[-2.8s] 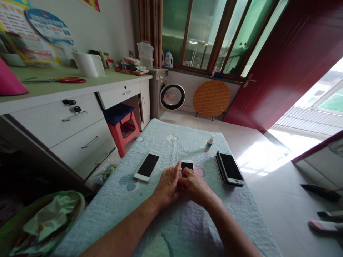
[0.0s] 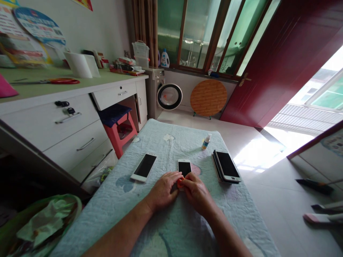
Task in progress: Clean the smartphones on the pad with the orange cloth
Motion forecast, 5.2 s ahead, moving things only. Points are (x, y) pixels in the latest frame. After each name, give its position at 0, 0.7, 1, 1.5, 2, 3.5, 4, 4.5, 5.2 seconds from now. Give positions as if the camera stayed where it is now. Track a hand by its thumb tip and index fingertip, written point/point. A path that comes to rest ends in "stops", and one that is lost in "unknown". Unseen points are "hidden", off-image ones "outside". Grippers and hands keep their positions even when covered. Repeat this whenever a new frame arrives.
orange cloth: (180, 183) (180, 188) (185, 188) (194, 187) (191, 189) (179, 189) (192, 193) hidden hidden
right hand: (185, 185)/(180, 188) (182, 190)/(182, 195) (181, 189)/(178, 189) (196, 191)/(193, 189) (190, 188)/(188, 189) (182, 189)/(181, 193) (191, 191)/(190, 193) (180, 190)/(178, 192) (180, 189)/(179, 192)

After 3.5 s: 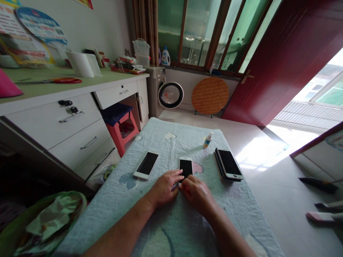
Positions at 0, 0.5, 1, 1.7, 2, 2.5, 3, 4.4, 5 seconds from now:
orange cloth: (181, 186) (194, 190) hidden hidden hidden (185, 189) hidden (205, 186) (203, 192)
left hand: (177, 189)/(186, 179) (176, 188)/(186, 179) (179, 189)/(187, 179) (178, 188)/(187, 179) (178, 188)/(186, 179) (177, 188)/(186, 179) (176, 186)/(186, 179) (176, 188)/(186, 179) (183, 193)/(185, 177)
right hand: (184, 187)/(183, 190) (193, 188)/(192, 190) (182, 188)/(180, 190) (182, 187)/(181, 189) (182, 187)/(181, 190) (185, 188)/(184, 191) (191, 188)/(189, 191) (202, 183)/(200, 183) (199, 175)/(202, 178)

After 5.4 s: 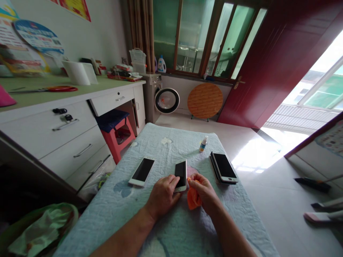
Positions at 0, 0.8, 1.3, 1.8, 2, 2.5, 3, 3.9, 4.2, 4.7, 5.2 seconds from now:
rose gold smartphone with white front: (181, 176) (179, 174) (177, 174) (173, 174) (174, 175) (179, 178) (179, 178) (179, 182) stops
orange cloth: (193, 197) (192, 197) (189, 200) (186, 202) (187, 201) (195, 199) (192, 178) (186, 179) (181, 181) (181, 185) (184, 177)
left hand: (180, 192)/(181, 181) (179, 181)/(180, 175) (175, 177)/(180, 170) (172, 178)/(173, 170) (171, 178)/(172, 169) (171, 184)/(175, 175) (182, 197)/(175, 173) (185, 197)/(177, 178) (187, 195)/(177, 183) (185, 194)/(179, 182) (181, 198)/(179, 179)
right hand: (190, 180)/(194, 182) (190, 181)/(193, 183) (186, 186)/(189, 188) (180, 187)/(184, 189) (181, 186)/(185, 188) (192, 182)/(195, 185) (189, 175)/(190, 173) (185, 179)/(185, 181) (182, 183)/(179, 186) (181, 188)/(179, 191) (185, 179)/(183, 175)

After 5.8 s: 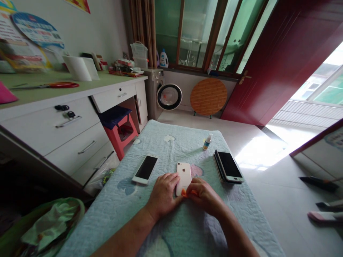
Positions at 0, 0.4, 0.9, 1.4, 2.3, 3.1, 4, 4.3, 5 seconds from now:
orange cloth: (185, 193) (187, 182) (191, 189) (179, 188) (180, 195) (188, 175) (193, 184) (179, 187) (190, 195)
right hand: (189, 194)/(187, 198) (190, 183)/(187, 187) (192, 189)/(192, 195) (183, 188)/(184, 194) (184, 196)/(185, 200) (190, 175)/(190, 179) (194, 185)/(195, 189) (181, 187)/(183, 192) (190, 195)/(191, 200)

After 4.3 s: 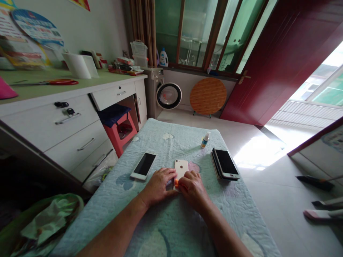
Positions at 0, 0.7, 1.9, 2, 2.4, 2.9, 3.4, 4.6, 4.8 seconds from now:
orange cloth: (176, 183) (187, 191) (182, 182) (182, 173) (183, 161) (182, 186) (187, 161) (185, 194) (175, 192)
left hand: (180, 193)/(179, 176) (177, 194)/(179, 176) (181, 195)/(179, 177) (180, 195)/(179, 175) (178, 194)/(179, 176) (178, 193)/(179, 176) (177, 194)/(179, 175) (176, 182)/(179, 177) (174, 181)/(180, 176)
right hand: (178, 183)/(180, 188) (187, 191)/(188, 195) (185, 181)/(183, 185) (186, 173)/(184, 177) (186, 161)/(184, 163) (185, 186)/(185, 191) (189, 161)/(188, 166) (188, 194)/(185, 199) (176, 193)/(176, 198)

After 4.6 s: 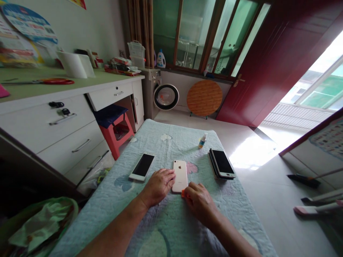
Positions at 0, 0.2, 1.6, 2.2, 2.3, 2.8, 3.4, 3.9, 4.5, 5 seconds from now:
orange cloth: (184, 193) (173, 192) (188, 167) (182, 178) (180, 176) (182, 161) (182, 160) (175, 161) (186, 164) (188, 187)
left hand: (174, 182)/(178, 177) (173, 181)/(178, 176) (177, 193)/(178, 175) stops
right hand: (186, 194)/(183, 198) (175, 193)/(175, 197) (189, 167)/(186, 169) (185, 179)/(186, 184) (183, 176)/(184, 180) (182, 159)/(181, 162) (182, 160)/(182, 162) (176, 159)/(174, 161) (186, 161)/(187, 163) (188, 185)/(189, 189)

